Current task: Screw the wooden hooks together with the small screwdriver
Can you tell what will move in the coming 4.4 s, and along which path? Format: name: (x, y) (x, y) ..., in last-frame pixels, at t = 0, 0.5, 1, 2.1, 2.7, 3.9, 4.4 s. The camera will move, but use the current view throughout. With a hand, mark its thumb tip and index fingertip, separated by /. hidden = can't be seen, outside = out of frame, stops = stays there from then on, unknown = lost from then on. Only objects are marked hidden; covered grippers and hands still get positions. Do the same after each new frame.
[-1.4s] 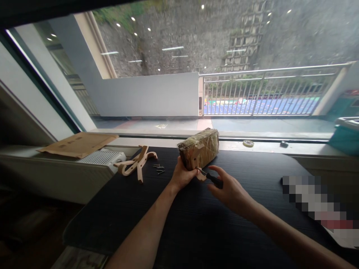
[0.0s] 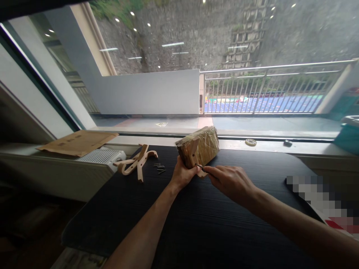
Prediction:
tape-wrapped block: (198, 147) (199, 148) (199, 147) (202, 149) (204, 151) (207, 150) (198, 146)
small black screwdriver: (205, 169) (211, 171) (213, 168) (210, 170) (209, 172) (212, 168) (204, 171)
left hand: (199, 167)/(189, 157) (200, 167)/(189, 157) (200, 167)/(189, 158) (192, 157)/(188, 151) (186, 148)/(185, 143) (204, 167)/(192, 151) (195, 168)/(185, 154)
right hand: (211, 174)/(204, 169) (217, 175)/(208, 166) (212, 169)/(209, 167) (203, 179)/(203, 173) (202, 181)/(204, 182) (205, 176)/(206, 175) (211, 181)/(204, 170)

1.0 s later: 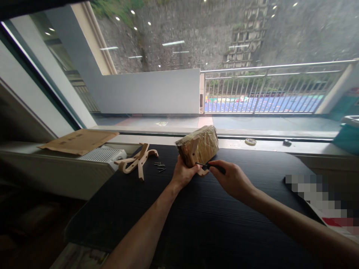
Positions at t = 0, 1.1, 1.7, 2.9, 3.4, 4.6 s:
tape-wrapped block: (198, 146) (201, 149) (203, 150) (206, 149) (197, 145) (198, 147)
small black screwdriver: (212, 167) (209, 169) (208, 171) (211, 167) (203, 170) (202, 172)
left hand: (199, 166)/(189, 158) (191, 156)/(188, 150) (186, 147)/(184, 142) (203, 166)/(191, 150) (194, 167)/(185, 153) (197, 169)/(187, 156)
right hand: (211, 168)/(208, 166) (202, 178)/(203, 172) (201, 180)/(203, 180) (204, 175)/(205, 174) (210, 180)/(203, 169) (210, 179)/(201, 170)

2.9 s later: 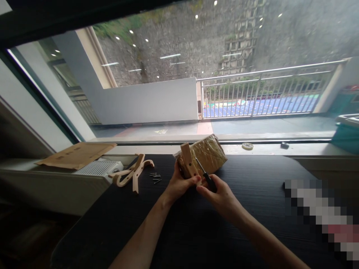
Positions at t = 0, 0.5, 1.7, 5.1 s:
tape-wrapped block: (202, 158) (193, 153) (194, 155) (196, 156)
small black screwdriver: (206, 176) (199, 180) (198, 182) (202, 182)
left hand: (199, 176)/(187, 159) (191, 177)/(181, 162) (194, 178)/(183, 165) (195, 178)/(185, 167)
right hand: (199, 186)/(201, 184) (207, 190)/(199, 179) (206, 189)/(197, 180) (208, 179)/(204, 180)

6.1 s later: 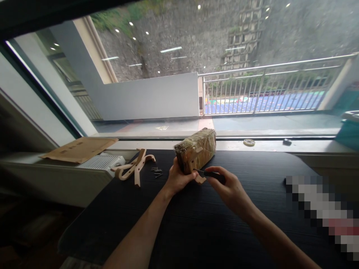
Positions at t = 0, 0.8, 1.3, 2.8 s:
small black screwdriver: (209, 174) (206, 179) (206, 177) (194, 168)
right hand: (209, 177)/(206, 172) (208, 185)/(201, 178) (208, 182)/(201, 174) (205, 170)/(198, 172)

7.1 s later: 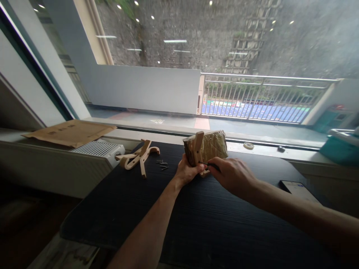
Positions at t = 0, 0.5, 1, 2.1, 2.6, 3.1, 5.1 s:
small black screwdriver: (211, 166) (208, 165) (217, 161) (206, 156) (205, 157) (215, 159) (206, 159)
right hand: (211, 166)/(211, 168) (217, 167)/(213, 170) (219, 162)/(218, 166) (210, 159)/(207, 158) (213, 162)/(209, 162) (216, 157)/(216, 166) (213, 165)/(206, 161)

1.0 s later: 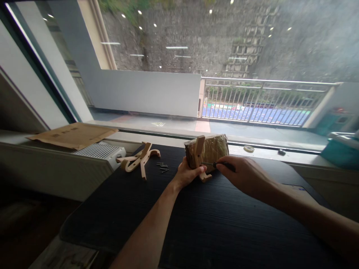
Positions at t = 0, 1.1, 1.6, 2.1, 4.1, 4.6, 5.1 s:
small black screwdriver: (217, 164) (206, 159) (204, 160) (214, 162) (205, 162) (203, 161) (211, 165)
right hand: (218, 165)/(218, 169) (209, 162)/(206, 161) (212, 165)/(209, 165) (215, 160)/(215, 169) (212, 168)/(206, 164) (210, 167)/(205, 166) (211, 169)/(208, 161)

